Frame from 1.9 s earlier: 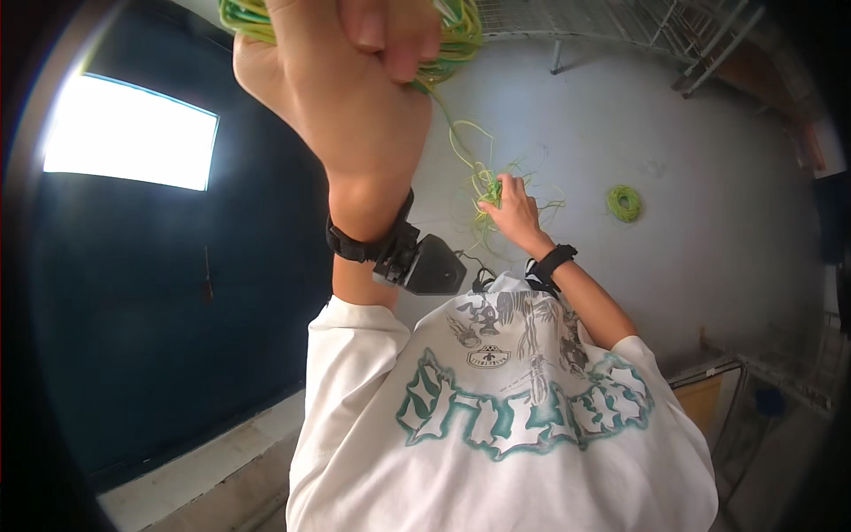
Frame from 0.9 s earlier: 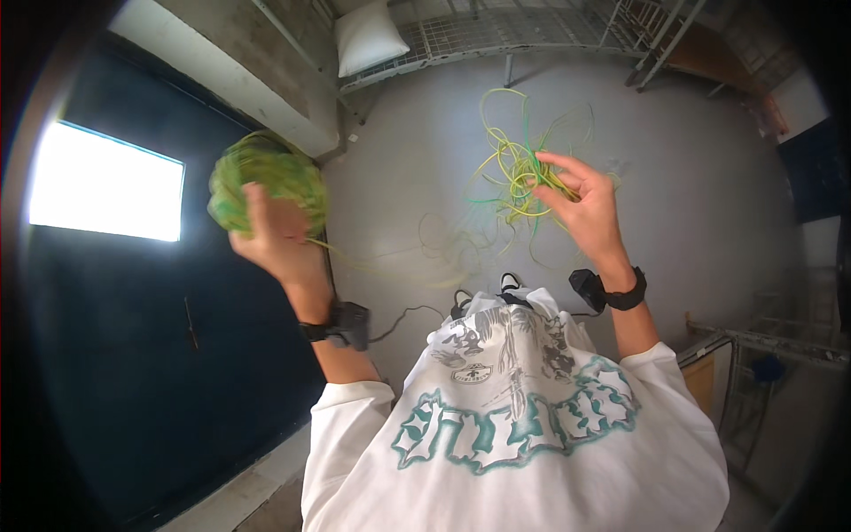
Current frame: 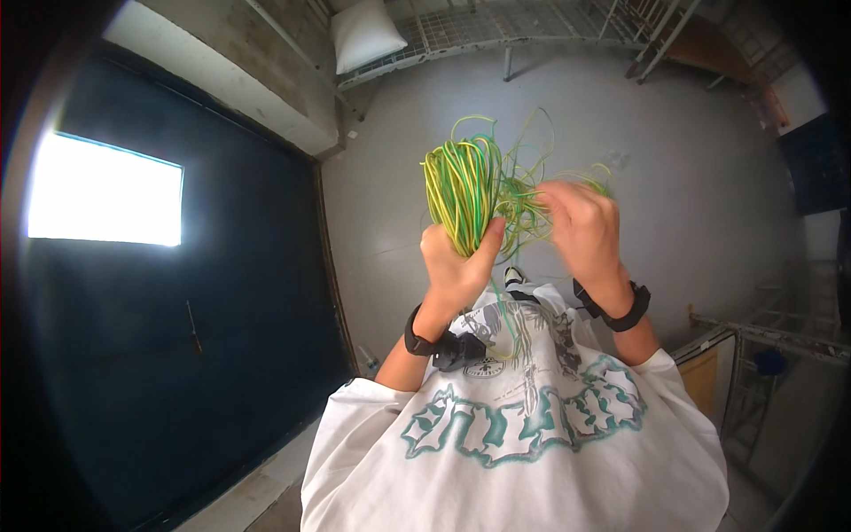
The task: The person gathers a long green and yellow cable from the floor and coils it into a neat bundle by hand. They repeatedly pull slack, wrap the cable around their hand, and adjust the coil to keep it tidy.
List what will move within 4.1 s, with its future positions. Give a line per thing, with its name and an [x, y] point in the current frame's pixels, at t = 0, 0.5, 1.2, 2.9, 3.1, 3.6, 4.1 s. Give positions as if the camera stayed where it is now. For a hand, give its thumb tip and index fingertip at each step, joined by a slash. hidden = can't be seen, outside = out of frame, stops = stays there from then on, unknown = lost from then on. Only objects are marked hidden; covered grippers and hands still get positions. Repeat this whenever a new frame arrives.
long green and yellow cable: [464, 190] [430, 193] [452, 174] [414, 167] [392, 181] [463, 165] [429, 177]
left hand: [500, 216]/[491, 231] [457, 218]/[450, 239] [481, 207]/[466, 211] [447, 201]/[426, 213] [433, 206]/[413, 220] [496, 200]/[481, 205] [474, 199]/[455, 218]
right hand: [549, 194]/[547, 189] [634, 157]/[630, 157] [480, 221]/[492, 149] [571, 201]/[559, 199] [649, 156]/[641, 143] [585, 178]/[588, 161] [527, 208]/[533, 198]

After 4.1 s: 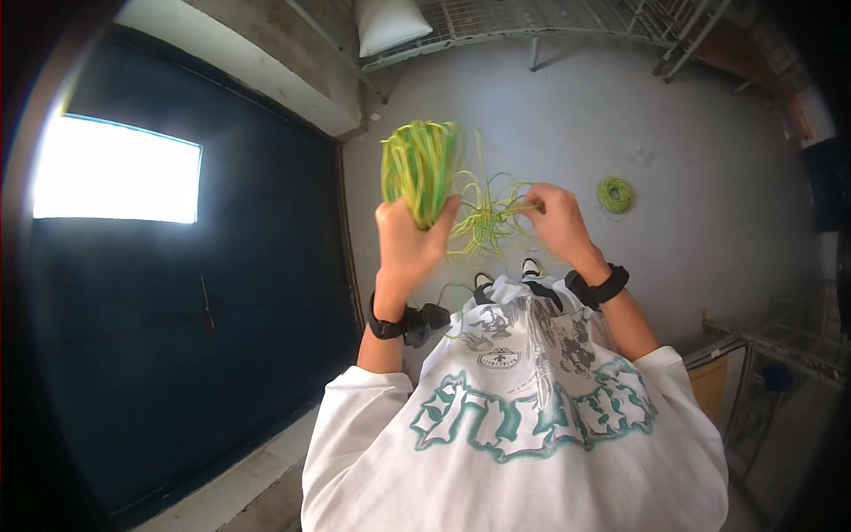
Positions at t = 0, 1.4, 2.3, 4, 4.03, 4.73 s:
long green and yellow cable: [420, 170] [353, 165] [283, 225] [452, 171] [481, 166] [371, 193]
left hand: [458, 195]/[439, 213] [399, 192]/[381, 213] [273, 218]/[279, 229] [511, 187]/[486, 182] [532, 190]/[506, 179] [365, 189]/[367, 192]
right hand: [524, 205]/[531, 195] [477, 186]/[472, 151] [708, 142]/[703, 132] [659, 137]/[656, 97] [649, 140]/[646, 98] [734, 166]/[735, 150]

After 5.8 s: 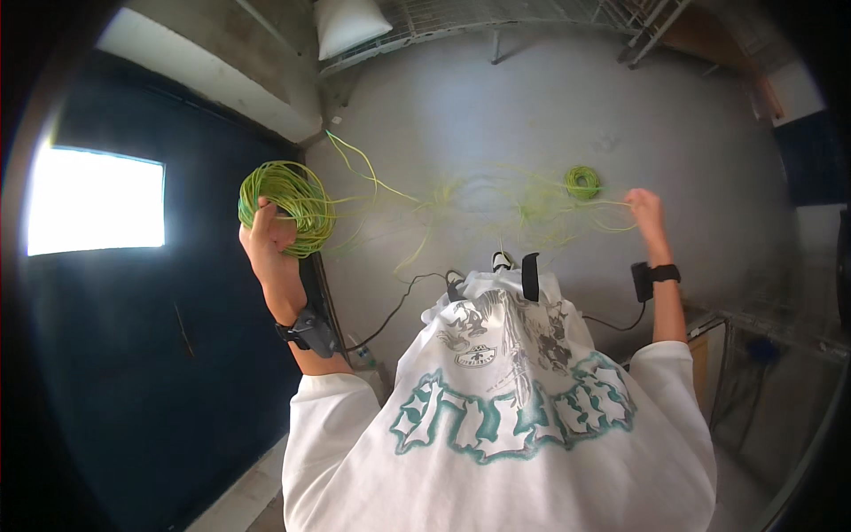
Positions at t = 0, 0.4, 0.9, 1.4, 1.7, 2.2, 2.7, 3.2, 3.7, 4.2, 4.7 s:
long green and yellow cable: [286, 209] [335, 143] [252, 196] [174, 371] [201, 317] [409, 172] [467, 156] [431, 141] [375, 186] [356, 200] [154, 325]
left hand: [269, 200]/[267, 197] [347, 171]/[345, 162] [229, 206]/[227, 197] [160, 349]/[165, 352] [188, 304]/[193, 301] [455, 181]/[445, 175] [503, 181]/[487, 196] [449, 186]/[442, 186] [363, 201]/[369, 225] [313, 182]/[336, 186] [137, 309]/[148, 314]
right hand: [629, 193]/[627, 199] [553, 178]/[556, 140] [477, 223]/[468, 215] [686, 191]/[686, 187] [646, 178]/[640, 166] [676, 86]/[654, 58] [650, 252]/[622, 199] [473, 200]/[465, 183] [517, 165]/[529, 161] [548, 244]/[558, 250] [707, 182]/[705, 187]

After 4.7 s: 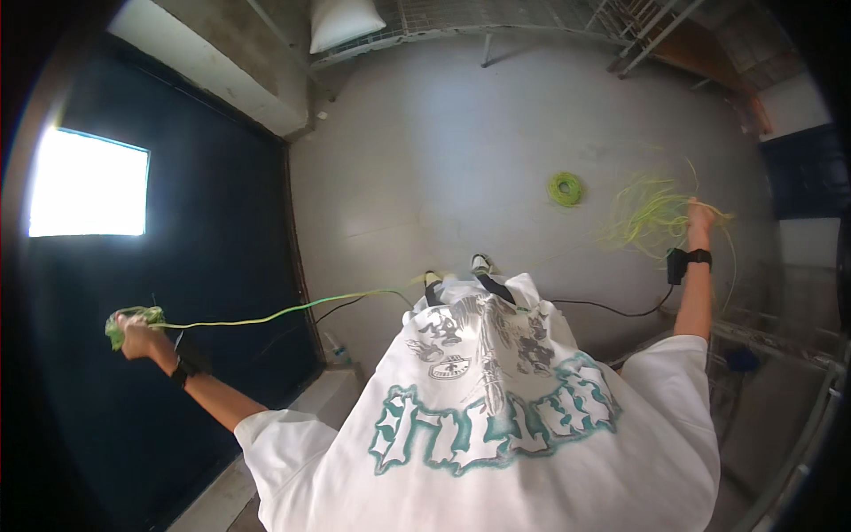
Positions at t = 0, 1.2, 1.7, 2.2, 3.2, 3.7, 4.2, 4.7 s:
long green and yellow cable: [134, 326] [115, 301] [120, 336] [113, 337] [126, 317] [325, 221] [395, 266] [484, 247]
left hand: [117, 305]/[128, 309] [113, 300]/[122, 305] [115, 321]/[127, 329] [118, 313]/[132, 322] [162, 278]/[168, 280] [410, 224]/[417, 215] [484, 288]/[480, 283] [489, 267]/[485, 270]
right hand: [694, 192]/[692, 197] [740, 215]/[738, 212] [667, 209]/[670, 208] [674, 210]/[670, 204] [713, 61]/[682, 18] unknown

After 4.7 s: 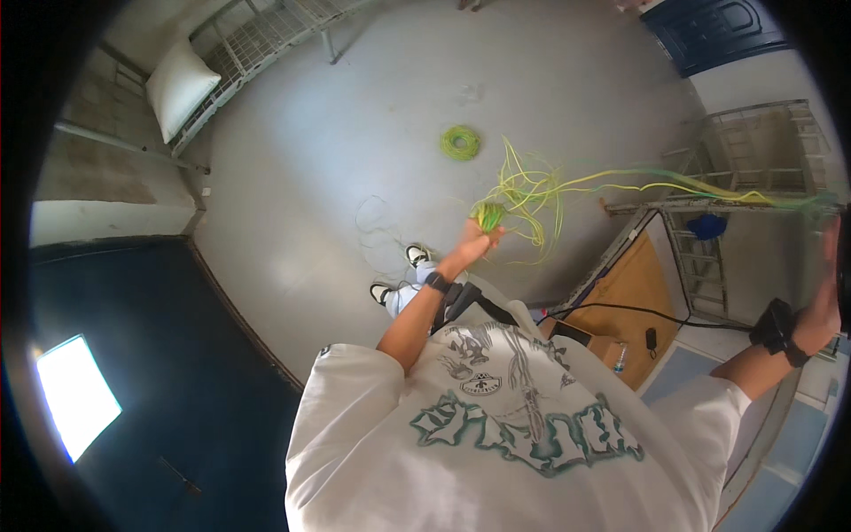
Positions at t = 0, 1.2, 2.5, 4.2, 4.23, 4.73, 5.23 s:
long green and yellow cable: [488, 217] [316, 266] [237, 297] [136, 446] [137, 457] [129, 474] [164, 502]
left hand: [502, 230]/[498, 235] [350, 306]/[340, 308] [297, 355]/[290, 352] [183, 483]/[188, 480] [187, 495]/[192, 490] outside [152, 508]/[154, 496]

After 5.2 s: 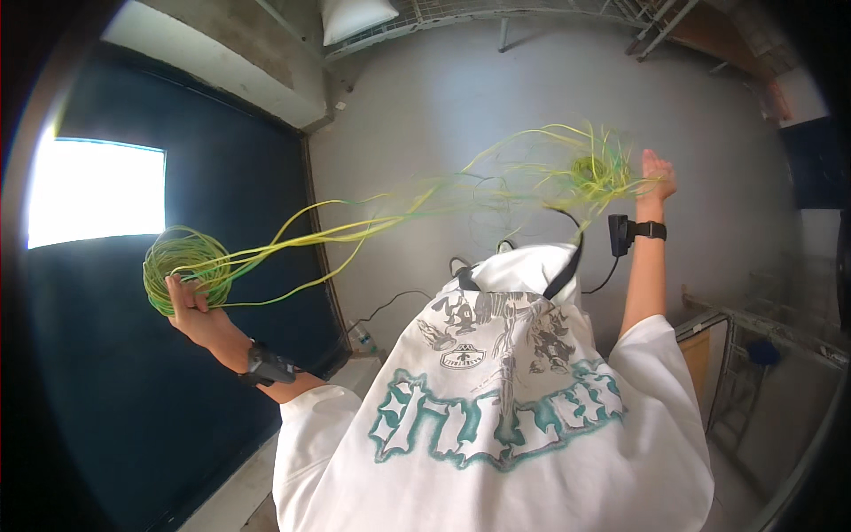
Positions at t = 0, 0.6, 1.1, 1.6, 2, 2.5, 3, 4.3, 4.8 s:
long green and yellow cable: [187, 270] [206, 195] [176, 220] [212, 302] [217, 359] [194, 359] [204, 340] [229, 344] [257, 319]
left hand: [164, 281]/[174, 275] [189, 211]/[198, 207] [173, 272]/[185, 265] [224, 341]/[229, 340] [264, 396]/[254, 391] [210, 362]/[217, 362] [206, 340]/[217, 337] [223, 329]/[230, 327] [251, 308]/[262, 311]
right hand: [654, 153]/[650, 151] [529, 210]/[530, 210] [415, 202]/[413, 195] [448, 251]/[447, 249] [472, 269]/[468, 266] [504, 185]/[509, 184] [645, 81]/[645, 83] [553, 227]/[552, 230] [652, 170]/[650, 157]

